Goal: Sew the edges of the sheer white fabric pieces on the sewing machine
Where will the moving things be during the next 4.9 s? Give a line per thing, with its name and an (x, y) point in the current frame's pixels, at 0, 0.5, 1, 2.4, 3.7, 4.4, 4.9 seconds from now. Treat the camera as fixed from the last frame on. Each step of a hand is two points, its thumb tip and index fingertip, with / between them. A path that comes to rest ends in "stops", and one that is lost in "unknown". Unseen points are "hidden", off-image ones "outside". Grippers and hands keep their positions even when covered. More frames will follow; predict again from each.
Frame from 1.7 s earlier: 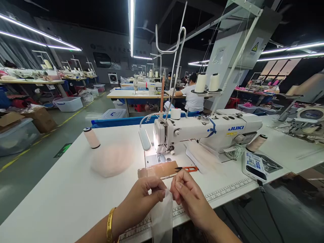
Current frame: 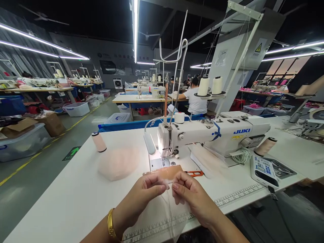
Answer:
sheer white fabric piece: (168, 212) (163, 215) (176, 206) (176, 229) (174, 211) (170, 192) (171, 188)
left hand: (169, 184)/(167, 188) (175, 190)/(173, 195) (167, 183)/(166, 187) (182, 198)/(179, 205) (168, 185)/(164, 194) (162, 173)/(166, 179) (162, 175)/(167, 172)
right hand: (172, 181)/(177, 189) (177, 190)/(165, 188) (175, 182)/(184, 190) (176, 196)/(179, 194) (173, 184)/(174, 183) (172, 172)/(169, 178) (174, 168)/(168, 170)

